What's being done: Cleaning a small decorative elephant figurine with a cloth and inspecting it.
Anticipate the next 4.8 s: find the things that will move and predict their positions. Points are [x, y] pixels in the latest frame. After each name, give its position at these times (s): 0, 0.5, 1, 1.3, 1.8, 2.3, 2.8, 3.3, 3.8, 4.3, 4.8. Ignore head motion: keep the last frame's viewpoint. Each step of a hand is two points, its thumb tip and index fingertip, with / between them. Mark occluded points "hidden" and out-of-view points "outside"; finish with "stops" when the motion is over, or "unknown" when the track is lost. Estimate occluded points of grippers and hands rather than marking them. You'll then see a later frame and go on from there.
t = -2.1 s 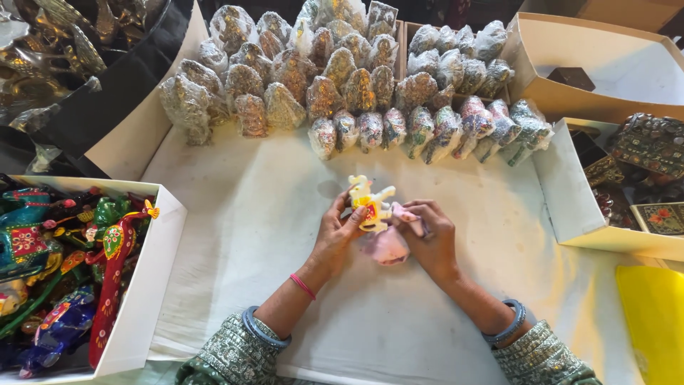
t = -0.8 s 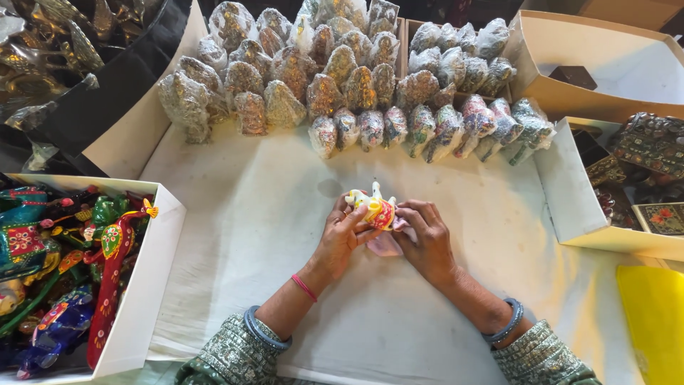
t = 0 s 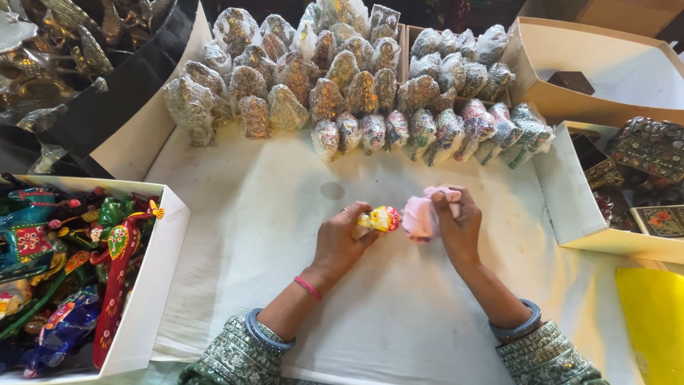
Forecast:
small white painted elephant figurine: [382, 219] [378, 221] [379, 218] [375, 216] [359, 213] [376, 215] [372, 215] [377, 214] [381, 218] [378, 223] [384, 223]
pink cleaning cloth: [425, 215] [398, 231] [397, 242] [386, 254] [376, 218] [410, 239] [394, 218] [408, 213] [416, 213] [398, 218] [403, 213]
left hand: [378, 232]/[368, 209] [377, 233]/[370, 208] [374, 229]/[366, 205] [372, 227]/[363, 205] [363, 226]/[360, 203] [366, 222]/[361, 204] [369, 223]/[365, 204] [373, 224]/[370, 203] [378, 230]/[376, 208] [376, 236]/[379, 212] [378, 237]/[381, 209]
right hand: [433, 197]/[434, 197] [401, 213]/[398, 204] [406, 229]/[404, 214] [397, 261]/[399, 238] [390, 223]/[387, 200] [410, 248]/[411, 233] [388, 232]/[388, 216] [406, 221]/[400, 207] [415, 224]/[410, 214] [394, 239]/[387, 228] [397, 224]/[393, 207]

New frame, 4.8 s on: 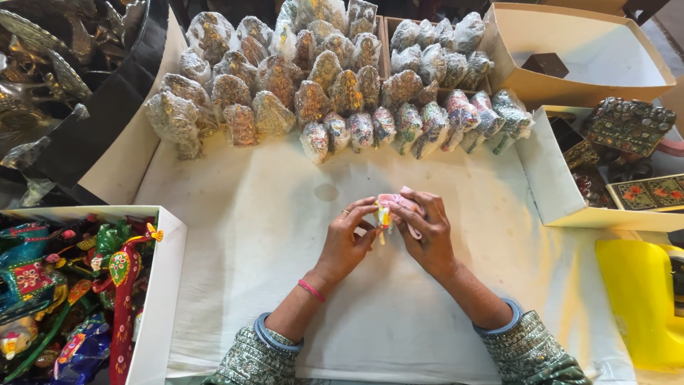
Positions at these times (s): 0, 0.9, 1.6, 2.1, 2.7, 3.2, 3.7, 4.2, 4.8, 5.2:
pink cleaning cloth: [401, 207] [409, 215] [415, 212] [422, 204] [417, 200] [416, 205] [415, 209] [400, 211] [397, 210] [410, 213]
right hand: [396, 217]/[392, 203] [411, 223]/[408, 218] [405, 214]/[406, 206] [413, 205]/[414, 202] [422, 203]/[420, 198] [423, 209]/[412, 207] [416, 214]/[406, 208] [402, 221]/[398, 216] [398, 229]/[386, 212] [414, 219]/[409, 214]

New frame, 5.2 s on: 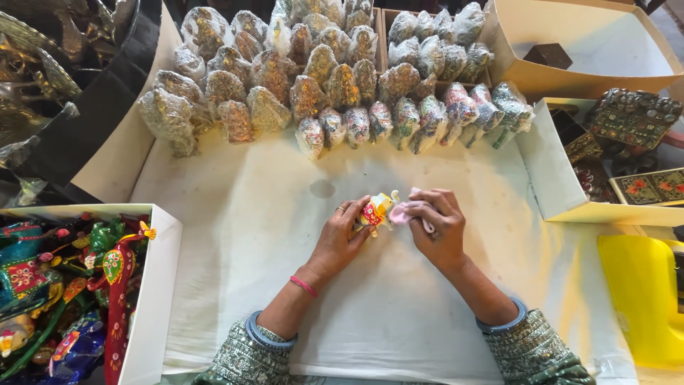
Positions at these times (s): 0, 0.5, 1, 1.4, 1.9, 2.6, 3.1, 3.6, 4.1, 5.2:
right hand: [411, 216]/[405, 211] [406, 208]/[402, 200] [403, 210]/[398, 206] [402, 213]/[398, 206] [404, 212]/[399, 205] [400, 210]/[406, 205] [396, 216]/[399, 212] [398, 215]/[402, 210] [395, 217]/[397, 210] [389, 225]/[388, 216]

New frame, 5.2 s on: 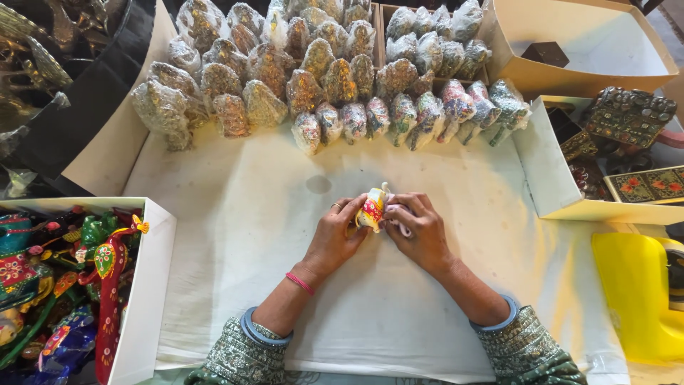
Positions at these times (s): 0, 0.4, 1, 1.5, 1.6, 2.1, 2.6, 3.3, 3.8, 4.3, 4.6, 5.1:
pink cleaning cloth: [397, 215] [401, 211] [407, 203] [407, 203] [406, 205] [394, 209] [395, 208] [397, 212] [395, 213] [393, 215] [391, 217] [399, 213]
right hand: [388, 222]/[386, 213] [391, 215]/[391, 202] [401, 208]/[404, 200] [399, 208]/[399, 197] [402, 208]/[403, 200] [393, 225]/[380, 215] [395, 223]/[381, 213] [393, 225]/[385, 218] [391, 229]/[382, 221] [388, 233]/[375, 221] [386, 233]/[371, 220] [393, 221]/[386, 209]

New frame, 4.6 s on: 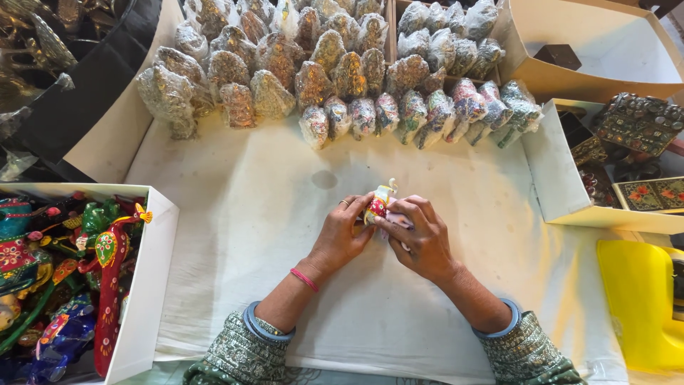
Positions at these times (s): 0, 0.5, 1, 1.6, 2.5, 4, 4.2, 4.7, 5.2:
pink cleaning cloth: [398, 217] [406, 214] [405, 214] [404, 216] [407, 215] [409, 216] [417, 209] [412, 208] [404, 208]
right hand: [391, 233]/[377, 220] [399, 222]/[393, 209] [396, 225]/[390, 211] [395, 223]/[392, 213] [404, 221]/[398, 208] [400, 228]/[392, 218] [410, 216]/[407, 206] [405, 215]/[392, 203] [400, 219]/[387, 207]

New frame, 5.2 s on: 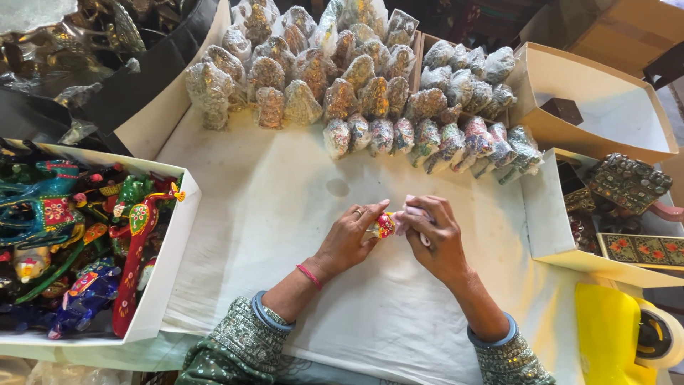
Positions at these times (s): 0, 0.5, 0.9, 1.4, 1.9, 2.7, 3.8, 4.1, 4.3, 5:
pink cleaning cloth: [413, 219] [400, 217] [416, 222] [400, 218] [420, 237] [418, 234] [417, 251] [423, 274] [425, 281] [436, 282]
left hand: [377, 238]/[387, 198] [375, 242]/[386, 193] [382, 254]/[385, 195] [383, 252]/[380, 189] [381, 251]/[379, 191] [380, 249]/[392, 211] [376, 218]/[372, 200] stops
right hand: [407, 228]/[397, 216] [389, 215]/[389, 206] [406, 218]/[408, 207] [384, 219]/[383, 211] [410, 236]/[412, 230] [407, 243]/[406, 230] [413, 261]/[399, 250] [420, 273]/[399, 257] [423, 280]/[402, 265] [440, 273]/[416, 253]

